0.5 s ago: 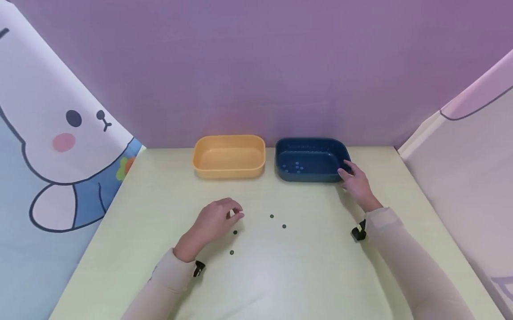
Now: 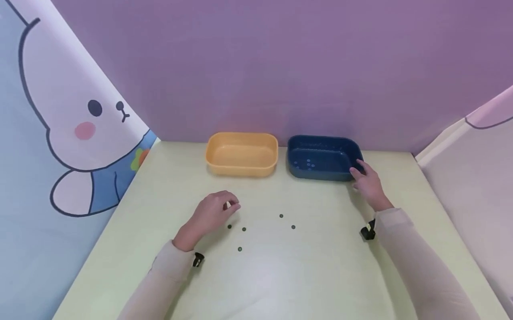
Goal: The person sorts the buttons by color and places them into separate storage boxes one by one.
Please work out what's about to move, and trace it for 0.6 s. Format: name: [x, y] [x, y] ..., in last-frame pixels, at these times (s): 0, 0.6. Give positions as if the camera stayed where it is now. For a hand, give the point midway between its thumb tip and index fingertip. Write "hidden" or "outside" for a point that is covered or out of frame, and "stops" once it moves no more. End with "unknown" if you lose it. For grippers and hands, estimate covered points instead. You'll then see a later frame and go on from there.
left hand: [237, 206] [213, 162]

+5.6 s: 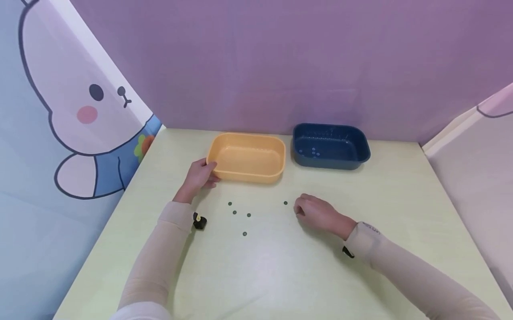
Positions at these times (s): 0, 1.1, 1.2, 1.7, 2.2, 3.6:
small dark green button: [297, 212] [290, 175] [287, 170] [276, 156] [267, 155] [255, 150]
right hand: [298, 215] [288, 175] [285, 171] [274, 157] [266, 153] [253, 150]

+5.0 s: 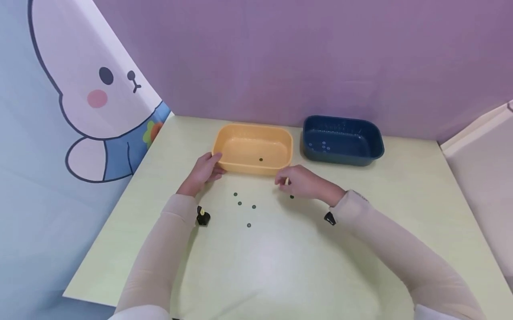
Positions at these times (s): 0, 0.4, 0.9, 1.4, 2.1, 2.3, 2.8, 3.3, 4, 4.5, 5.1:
small dark green button: [292, 196] hidden hidden hidden hidden [290, 195] [289, 195] [289, 194] [279, 168] [280, 163] [277, 156]
right hand: [276, 186] [288, 196] [290, 198] [291, 198] [293, 197] [294, 197] [295, 198] [292, 197] [277, 170] [278, 163] [275, 157]

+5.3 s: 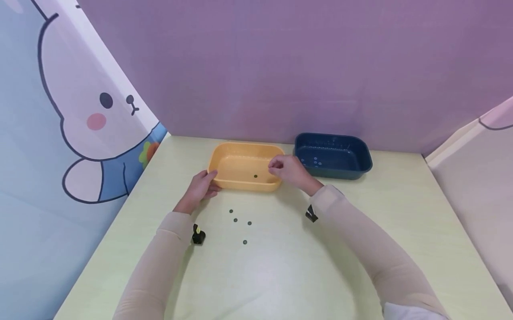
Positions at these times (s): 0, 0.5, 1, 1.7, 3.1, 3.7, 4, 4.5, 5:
small dark green button: [269, 170] [267, 168] [262, 169] [260, 181] stops
right hand: [267, 169] [265, 168] [260, 168] [258, 166] [247, 204] [245, 217] [244, 223] stops

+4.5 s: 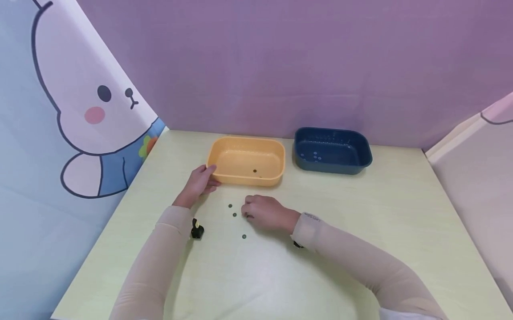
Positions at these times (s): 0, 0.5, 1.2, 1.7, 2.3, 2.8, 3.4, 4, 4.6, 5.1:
small dark green button: hidden hidden hidden [247, 218] [246, 214] [251, 199] [260, 175] [262, 167] [263, 163] [263, 161]
right hand: [244, 219] [244, 218] [246, 219] [246, 219] [248, 217] [249, 200] [257, 177] [260, 167] [261, 163] [261, 161]

